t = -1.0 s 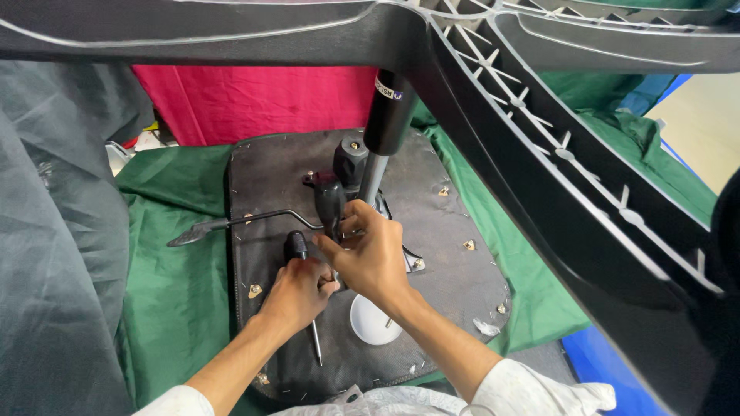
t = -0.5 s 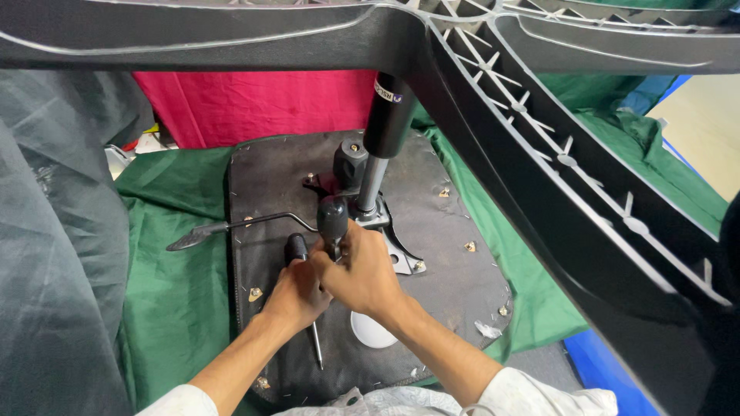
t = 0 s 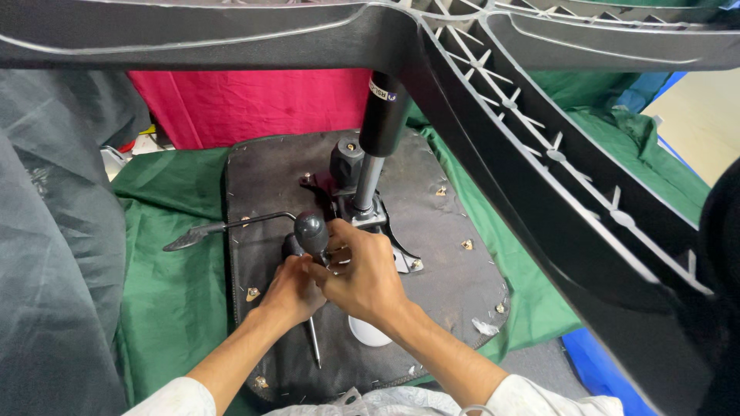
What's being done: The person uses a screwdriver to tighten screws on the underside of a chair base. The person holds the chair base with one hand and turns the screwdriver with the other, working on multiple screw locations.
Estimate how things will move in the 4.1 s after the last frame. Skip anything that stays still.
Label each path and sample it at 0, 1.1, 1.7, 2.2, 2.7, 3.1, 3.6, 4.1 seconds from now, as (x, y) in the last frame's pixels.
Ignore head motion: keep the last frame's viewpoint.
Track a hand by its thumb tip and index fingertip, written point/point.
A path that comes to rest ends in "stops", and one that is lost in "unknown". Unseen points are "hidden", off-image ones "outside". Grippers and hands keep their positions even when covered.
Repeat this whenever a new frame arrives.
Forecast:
black-handled screwdriver: (314, 240) (328, 229) (342, 228) (332, 228) (348, 206) (331, 256) (342, 249) (346, 249)
right hand: (312, 265)/(321, 246) (319, 259)/(340, 252) (330, 255)/(323, 239) (322, 253)/(330, 235) (340, 228)/(342, 216) (336, 284)/(341, 272) (330, 280)/(351, 275) (336, 283)/(351, 275)

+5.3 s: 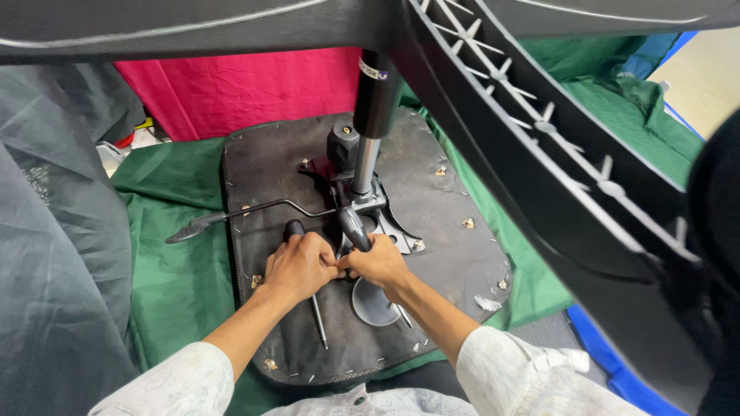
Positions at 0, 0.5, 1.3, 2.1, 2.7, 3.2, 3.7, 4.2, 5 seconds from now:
black-handled screwdriver: (356, 232) (354, 229) (310, 200) (267, 219) (258, 229) (221, 238) (235, 225) (258, 225) (229, 218)
left hand: (335, 267)/(325, 258) (335, 264)/(326, 254) (269, 278)/(262, 263) (263, 277)/(257, 271) (260, 276)/(251, 276) (266, 273)/(262, 265) (253, 275)/(250, 273) (252, 275)/(248, 270) (252, 275)/(242, 281)
right hand: (341, 262)/(351, 261) (335, 259)/(352, 255) (283, 214)/(295, 219) (245, 240)/(261, 230) (238, 255)/(252, 226) (230, 262)/(240, 251) (227, 248)/(241, 240) (243, 246)/(242, 233) (231, 246)/(231, 229)

